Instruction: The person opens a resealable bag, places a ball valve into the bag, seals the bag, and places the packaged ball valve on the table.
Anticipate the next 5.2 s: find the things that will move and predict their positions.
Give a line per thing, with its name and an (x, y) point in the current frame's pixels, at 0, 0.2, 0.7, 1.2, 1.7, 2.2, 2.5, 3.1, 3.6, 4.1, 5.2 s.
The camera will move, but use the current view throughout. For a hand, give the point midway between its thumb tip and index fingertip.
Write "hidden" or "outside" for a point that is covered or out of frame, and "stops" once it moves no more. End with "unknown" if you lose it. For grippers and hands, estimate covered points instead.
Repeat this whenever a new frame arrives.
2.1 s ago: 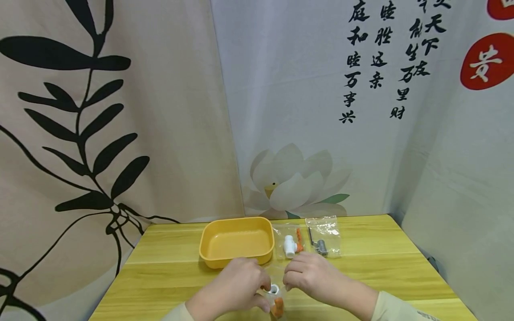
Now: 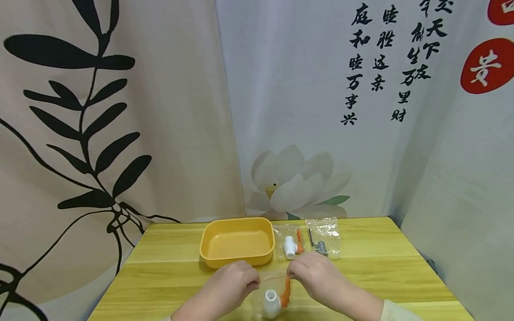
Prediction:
left hand: (255, 287) (256, 283) (257, 285) (258, 285) (255, 281) (254, 279) (253, 281) (251, 281) (249, 281) (248, 279) (252, 283)

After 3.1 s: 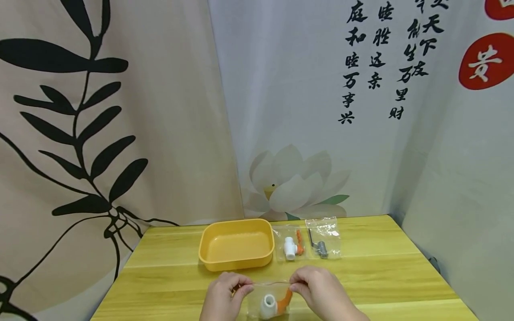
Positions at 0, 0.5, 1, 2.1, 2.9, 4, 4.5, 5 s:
left hand: (250, 284) (248, 284) (246, 283) (250, 287) (253, 289) (258, 290) stops

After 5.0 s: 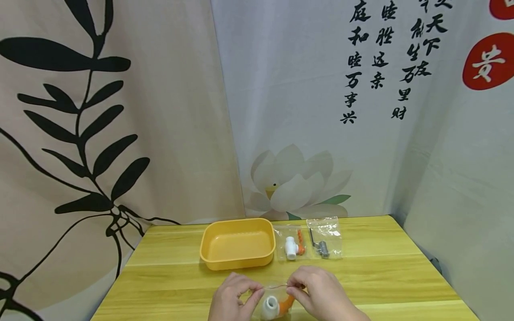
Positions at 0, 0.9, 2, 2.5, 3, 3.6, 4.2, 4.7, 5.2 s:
left hand: (260, 289) (263, 291) (268, 292) (271, 293) (274, 295) (272, 293) (260, 288) stops
right hand: (281, 290) (279, 291) (276, 294) (274, 295) (272, 298) (273, 296) (286, 289) stops

